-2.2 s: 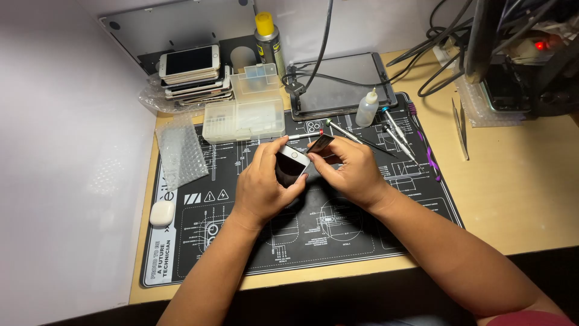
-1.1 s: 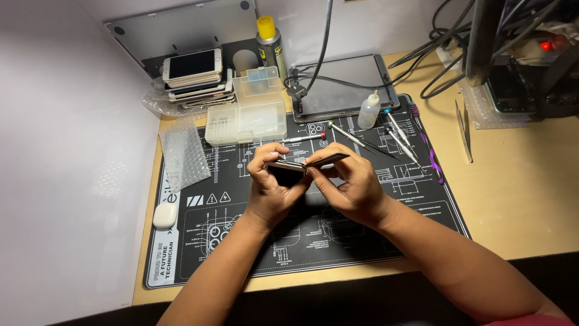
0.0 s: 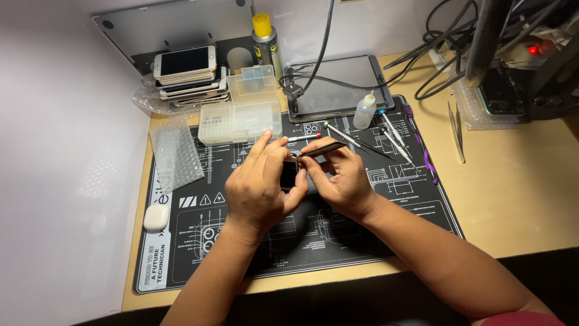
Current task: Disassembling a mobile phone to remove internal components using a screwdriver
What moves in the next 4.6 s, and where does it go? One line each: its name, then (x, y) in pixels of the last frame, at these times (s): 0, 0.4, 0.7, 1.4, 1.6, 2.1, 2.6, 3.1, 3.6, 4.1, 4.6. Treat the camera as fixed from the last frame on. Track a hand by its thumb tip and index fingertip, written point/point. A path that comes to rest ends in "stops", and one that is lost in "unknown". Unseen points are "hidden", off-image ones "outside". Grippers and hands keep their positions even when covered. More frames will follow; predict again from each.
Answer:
flat black pry tool: (322, 149) (322, 153) (322, 154) (321, 156) (319, 158) (315, 160) (314, 164) (315, 162) (317, 157) (323, 156) (317, 161)
left hand: (304, 168)/(289, 159) (288, 161)/(290, 159) (289, 160)/(291, 157) (289, 161)/(289, 158) (288, 160)/(290, 156) (287, 159)/(288, 155) (287, 158)/(287, 154) (285, 157)/(287, 150) stops
right hand: (305, 158)/(302, 152) (304, 160)/(303, 155) (305, 161)/(303, 156) (306, 163)/(304, 158) (306, 165)/(303, 160) (304, 166)/(301, 162) (303, 168)/(298, 166) (304, 166)/(298, 165) (306, 163)/(301, 159) (304, 161)/(304, 156) (304, 165)/(302, 162)

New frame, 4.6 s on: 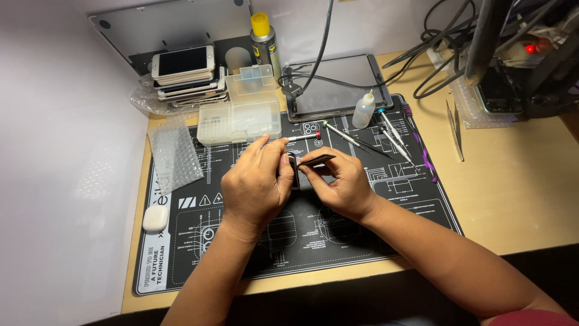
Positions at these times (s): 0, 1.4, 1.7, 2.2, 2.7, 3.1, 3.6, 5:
phone body with battery: (295, 170) (280, 170) (277, 171) (275, 172) (277, 174) (280, 176) (289, 178) (289, 173)
white phone screen assembly: (293, 169) (277, 169) (273, 171) (269, 171) (274, 174) (275, 176) (288, 179) (288, 176)
flat black pry tool: (317, 160) (307, 170) (304, 172) (306, 168) (334, 150) (331, 142) stops
left hand: (282, 157)/(285, 147) (290, 154)/(274, 154) (286, 156)/(269, 159) (282, 158)/(264, 162) (293, 162)/(268, 163) (288, 166)/(272, 165) (271, 162)/(273, 162) (270, 152)/(276, 158)
right hand: (304, 164)/(301, 161) (300, 175)/(296, 177) (299, 180)/(297, 181) (303, 180)/(304, 177) (337, 162)/(339, 143) (308, 173)/(288, 150) (304, 178)/(289, 166) (311, 176)/(298, 169)

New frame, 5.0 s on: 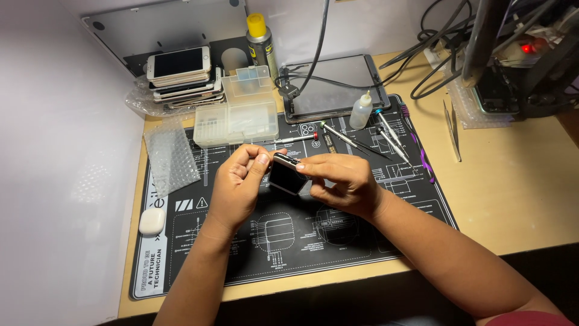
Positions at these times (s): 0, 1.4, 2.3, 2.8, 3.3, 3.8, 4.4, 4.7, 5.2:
phone body with battery: (288, 173) (302, 174) (296, 164) (293, 167) (294, 147) (304, 176) (305, 188) stops
white phone screen assembly: (287, 177) (301, 172) (291, 167) (286, 175) (285, 167) (303, 174) (305, 186) (304, 172) (303, 163)
left hand: (268, 152)/(274, 158) (304, 200)/(282, 158) (295, 196)/(282, 139) (298, 194)/(277, 157) (303, 183)/(275, 145) (296, 184)/(269, 178) (287, 205)/(288, 179) (279, 178)/(286, 171) (271, 170)/(282, 157)
right hand: (309, 176)/(296, 169) (311, 178)/(304, 178) (296, 177)/(286, 146) (299, 183)/(289, 158) (305, 159)/(300, 134) (310, 207)/(305, 151) (318, 203)/(307, 176) (318, 176)/(306, 165) (332, 163)/(324, 139)

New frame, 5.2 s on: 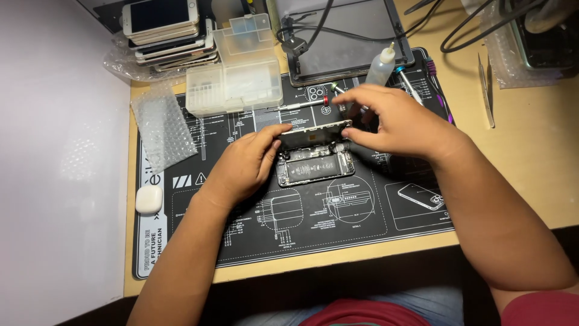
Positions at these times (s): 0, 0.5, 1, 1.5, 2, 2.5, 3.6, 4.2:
phone body with battery: (315, 166) (312, 166) (313, 167) (313, 162) (316, 163) (315, 162) (299, 154) (311, 165)
white phone screen assembly: (314, 134) (307, 133) (317, 141) (319, 128) (317, 134) (317, 134) (250, 136) (247, 135)
left hand: (276, 142)/(289, 126) (274, 138)/(287, 123) (288, 188)/(275, 152) (280, 148)/(280, 147) (287, 146)/(290, 144) (285, 140)/(287, 141) (234, 166)/(237, 126) (227, 169)/(231, 138)
right hand: (348, 133)/(339, 104) (329, 135)/(323, 123) (341, 142)/(338, 138) (341, 145)/(350, 137) (339, 149)/(347, 143) (338, 150)/(347, 144) (310, 160)/(313, 128) (330, 187)/(312, 143)

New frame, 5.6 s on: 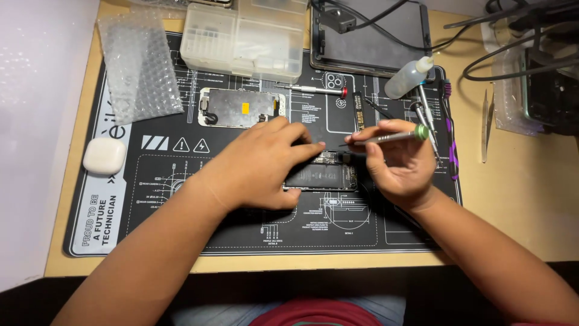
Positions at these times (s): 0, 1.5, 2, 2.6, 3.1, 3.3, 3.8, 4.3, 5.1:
green-capped screwdriver: (387, 138) (366, 150) (361, 153) (360, 150) (361, 148) (362, 147) (372, 144) (365, 145) (359, 149)
left hand: (296, 195)/(315, 153) (298, 195)/(325, 164) (297, 195)/(324, 163) (297, 197)/(313, 157) (294, 197)/(295, 160) (295, 197)/(294, 161) (296, 196)/(296, 160) (298, 194)/(303, 163) (299, 194)/(306, 163)
right hand: (362, 147)/(379, 122) (352, 160)/(385, 129) (346, 161)/(373, 138) (346, 162)/(372, 132) (353, 160)/(379, 129) (348, 159)/(378, 128) (357, 155)/(393, 121) (350, 158)/(382, 122) (350, 158)/(374, 131)

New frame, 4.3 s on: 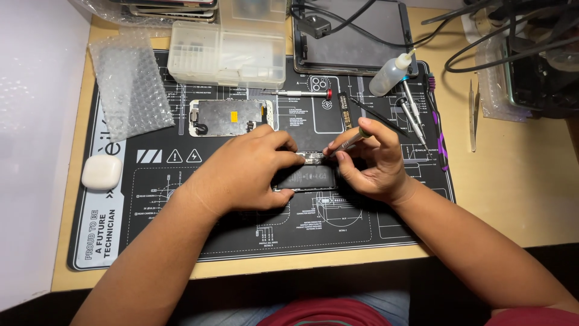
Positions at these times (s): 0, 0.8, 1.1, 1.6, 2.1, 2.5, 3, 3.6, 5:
left hand: (288, 196)/(291, 165) (289, 196)/(294, 166) (290, 195)/(295, 165) (290, 196)/(293, 167) (289, 197)/(293, 166) (297, 199)/(312, 163) (297, 197)/(314, 166) (300, 195)/(321, 165) (300, 193)/(320, 165)
right hand: (336, 157)/(361, 120) (336, 157)/(354, 129) (332, 160)/(350, 126) (331, 162)/(355, 120) (344, 154)/(378, 113) (337, 158)/(361, 123) (335, 158)/(349, 135) (335, 158)/(357, 128) (335, 158)/(357, 130)

